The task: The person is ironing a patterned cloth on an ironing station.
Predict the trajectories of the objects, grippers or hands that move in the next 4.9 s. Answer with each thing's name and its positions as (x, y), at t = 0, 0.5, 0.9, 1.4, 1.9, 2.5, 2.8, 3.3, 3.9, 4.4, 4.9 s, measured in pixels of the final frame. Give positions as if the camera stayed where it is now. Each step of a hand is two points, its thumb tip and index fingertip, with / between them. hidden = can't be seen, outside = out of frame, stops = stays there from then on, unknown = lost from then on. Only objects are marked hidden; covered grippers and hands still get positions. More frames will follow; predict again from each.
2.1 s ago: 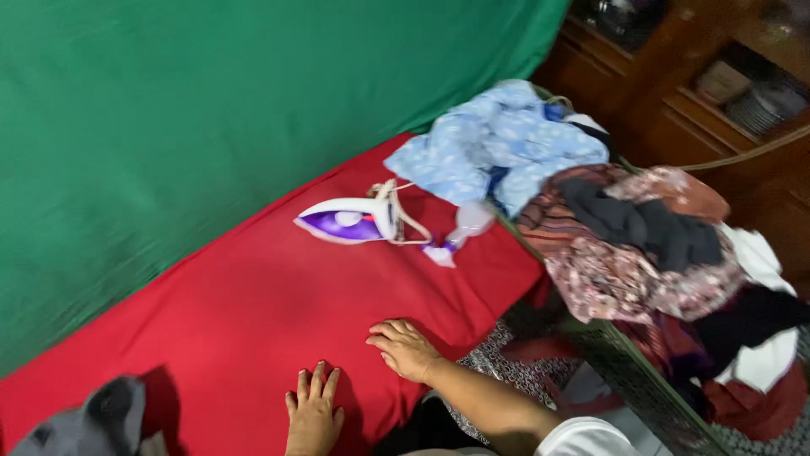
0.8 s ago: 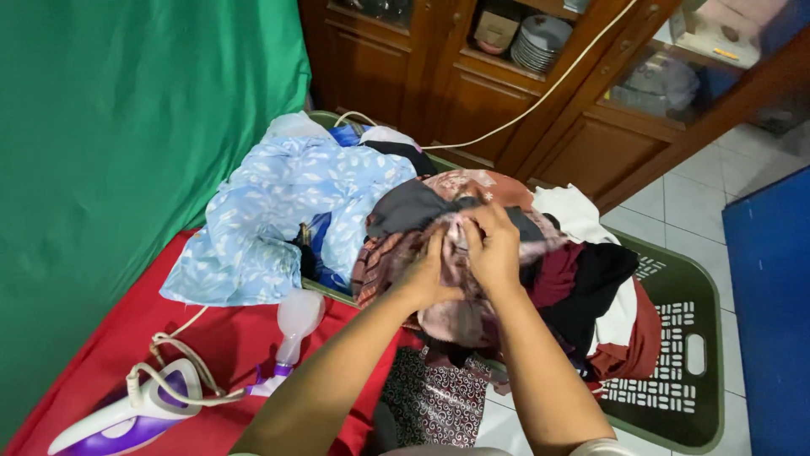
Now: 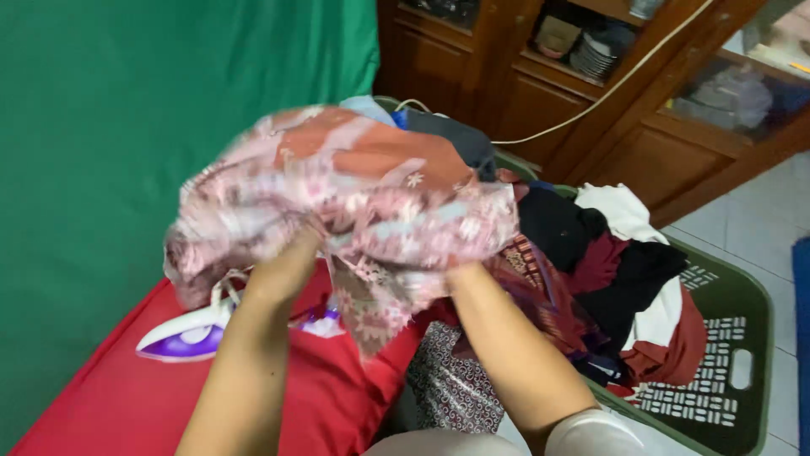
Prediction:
orange and pink floral cloth: (348, 209) outside outside outside outside outside outside outside outside outside outside
purple and white iron: (190, 334) (190, 334) (158, 321) (159, 298) (139, 335) stops
left hand: (315, 222)/(332, 210) (180, 437)/(177, 414) outside outside outside outside outside outside outside outside outside
right hand: (440, 213)/(430, 195) (198, 333)/(177, 331) (164, 311)/(146, 302) (169, 292)/(143, 286) (79, 317)/(71, 317) outside outside (11, 419)/(3, 420) (271, 455)/(274, 451) outside outside

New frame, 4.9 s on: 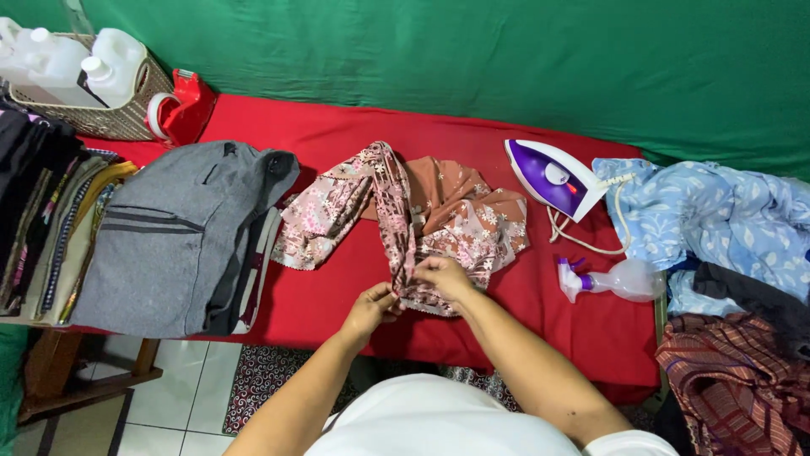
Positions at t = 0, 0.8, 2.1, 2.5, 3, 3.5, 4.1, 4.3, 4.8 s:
orange and pink floral cloth: (405, 222) (423, 222) (383, 145) (392, 209) (389, 222) (430, 87) (400, 231) (413, 236) (413, 236)
clear spray bottle with purple nozzle: (616, 280) (616, 280) (616, 280) (616, 280) (616, 280) (616, 280) (616, 280) (616, 280) (755, 385)
left hand: (396, 292)/(400, 296) (424, 165)/(431, 151) (139, 60)/(157, 63) (297, 218)/(298, 216) (332, 195)/(360, 187) (294, 137)/(303, 122) (318, 246)/(289, 225) (339, 268)/(289, 259) (489, 361)/(485, 329)
right hand: (415, 270)/(413, 272) (481, 155)/(481, 155) (583, 191)/(568, 168) (534, 248)/(548, 230) (473, 235)/(464, 223) (572, 164)/(576, 144) (554, 285)/(549, 276) (576, 281)/(575, 257) (589, 303)/(595, 269)

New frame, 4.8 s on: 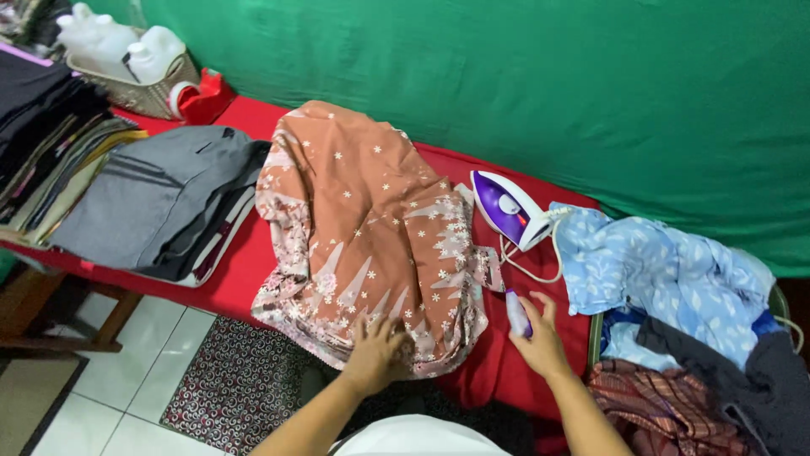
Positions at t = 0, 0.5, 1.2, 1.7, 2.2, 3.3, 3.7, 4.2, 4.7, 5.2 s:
orange and pink floral cloth: (367, 241) (367, 241) (367, 241) (367, 241) (367, 241) (351, 203) (344, 177) (359, 226) (369, 188) (356, 169)
clear spray bottle with purple nozzle: (526, 323) (502, 291) (473, 280) (507, 286) (533, 355) (545, 347) stops
left hand: (403, 367)/(405, 334) (404, 378)/(412, 341) (400, 375)/(410, 339) (400, 374)/(411, 338) (410, 390)/(411, 339) (351, 241)/(352, 241) (280, 180)/(278, 164) (260, 192)/(271, 175) (261, 136)/(266, 119) (328, 136)/(328, 118)
right hand: (511, 331)/(519, 298) (493, 239)/(490, 228) (459, 222)/(451, 220) (496, 237)/(497, 224) (496, 314)/(491, 303) (418, 291)/(436, 245) (445, 208)/(427, 195) (454, 312)/(450, 306) (505, 221)/(515, 220) (434, 168)/(429, 154)

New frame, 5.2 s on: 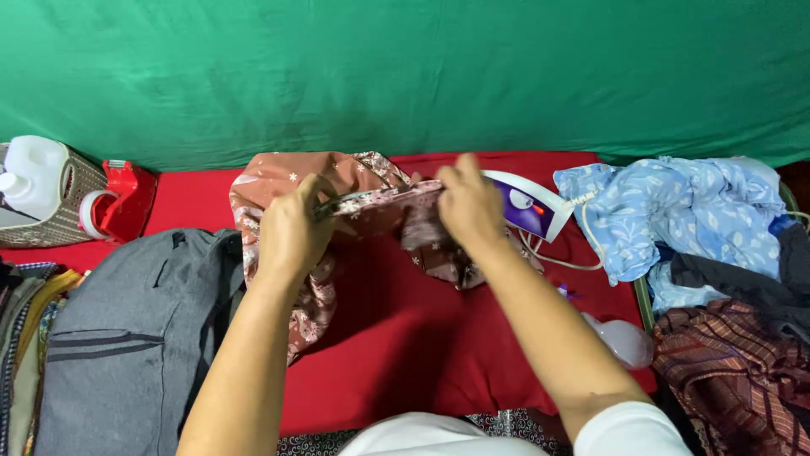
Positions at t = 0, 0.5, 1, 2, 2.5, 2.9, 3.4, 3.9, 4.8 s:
orange and pink floral cloth: (354, 209) (365, 213) (385, 201) (363, 158) (384, 209) (380, 257) (383, 268) (390, 265) (407, 245)
left hand: (335, 214)/(327, 193) (381, 226)/(388, 188) (271, 157)/(273, 150) (291, 136)/(302, 136) (266, 251)/(249, 225) (319, 331)/(274, 323) (286, 312)/(281, 308) (306, 253)/(302, 239) (342, 165)/(344, 148)
right hand: (452, 193)/(442, 180) (426, 214)/(422, 208) (473, 208)/(492, 183) (473, 147)/(467, 129) (529, 265)/(527, 248) (515, 338)/(504, 319) (492, 363)/(489, 353) (555, 297)/(556, 296) (499, 201)/(494, 163)

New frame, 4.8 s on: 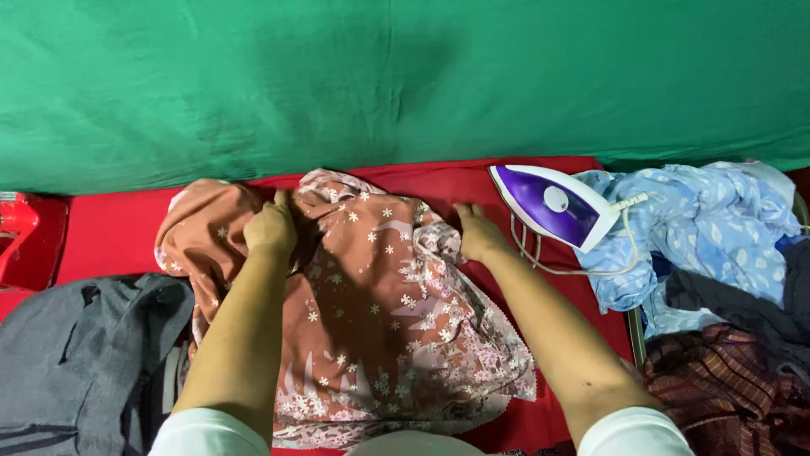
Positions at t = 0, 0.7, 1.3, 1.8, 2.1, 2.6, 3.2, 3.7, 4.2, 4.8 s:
orange and pink floral cloth: (361, 304) (359, 293) (348, 264) (350, 274) (349, 274) (339, 284) (337, 282) (330, 291) (340, 304) (354, 330)
left hand: (279, 213)/(282, 190) (279, 220)/(240, 194) (244, 227)/(207, 206) (287, 395)/(286, 355) (256, 396)/(272, 378) (285, 451)/(298, 424) (292, 440)/(293, 433) (312, 449)/(303, 436) outside/(508, 437) outside/(361, 453)
right hand: (466, 248)/(459, 201) (478, 214)/(485, 208) (497, 197)/(520, 179) (502, 278)/(512, 271) (467, 411)/(466, 385) (518, 419)/(528, 409) (591, 453)/(587, 443) (605, 411)/(615, 402) (555, 330)/(558, 321) outside

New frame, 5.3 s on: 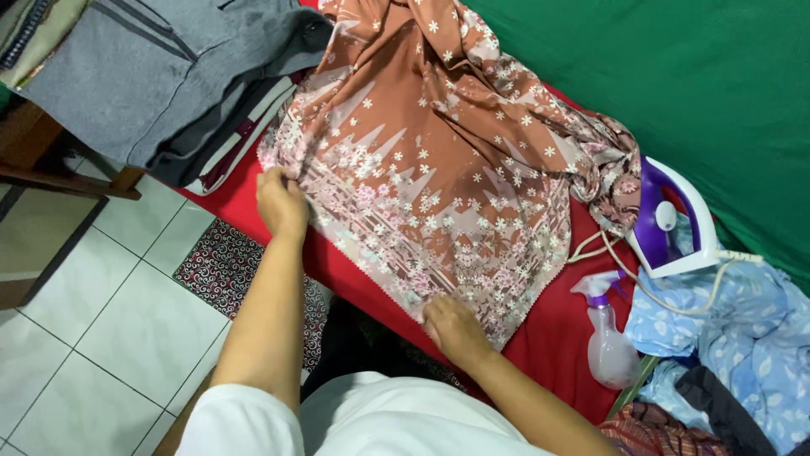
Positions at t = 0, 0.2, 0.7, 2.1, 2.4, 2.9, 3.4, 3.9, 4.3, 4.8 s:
orange and pink floral cloth: (430, 158) (431, 155) (426, 154) (430, 139) (436, 164) (436, 164) (436, 164) (436, 164) (436, 164) (436, 146)
purple and white iron: (673, 218) (673, 218) (673, 218) (673, 218) (683, 216) (580, 219) (527, 241) (494, 313) (480, 313) (439, 280)
left hand: (292, 183)/(289, 175) (292, 188)/(283, 176) (285, 179)/(280, 168) (455, 182)/(470, 146) (488, 296)/(511, 262) (485, 364)/(516, 337) (492, 381)/(513, 364) (363, 276)/(358, 264) (352, 218)/(343, 207) (336, 203)/(331, 182)
right hand: (431, 320)/(429, 314) (430, 323)/(433, 316) (430, 314)/(437, 312) (615, 194)/(629, 177) (691, 210)/(725, 198) (582, 204)/(600, 196) (520, 229)/(535, 209) (490, 311)/(502, 286) (471, 303)/(489, 289) (427, 270)/(448, 256)

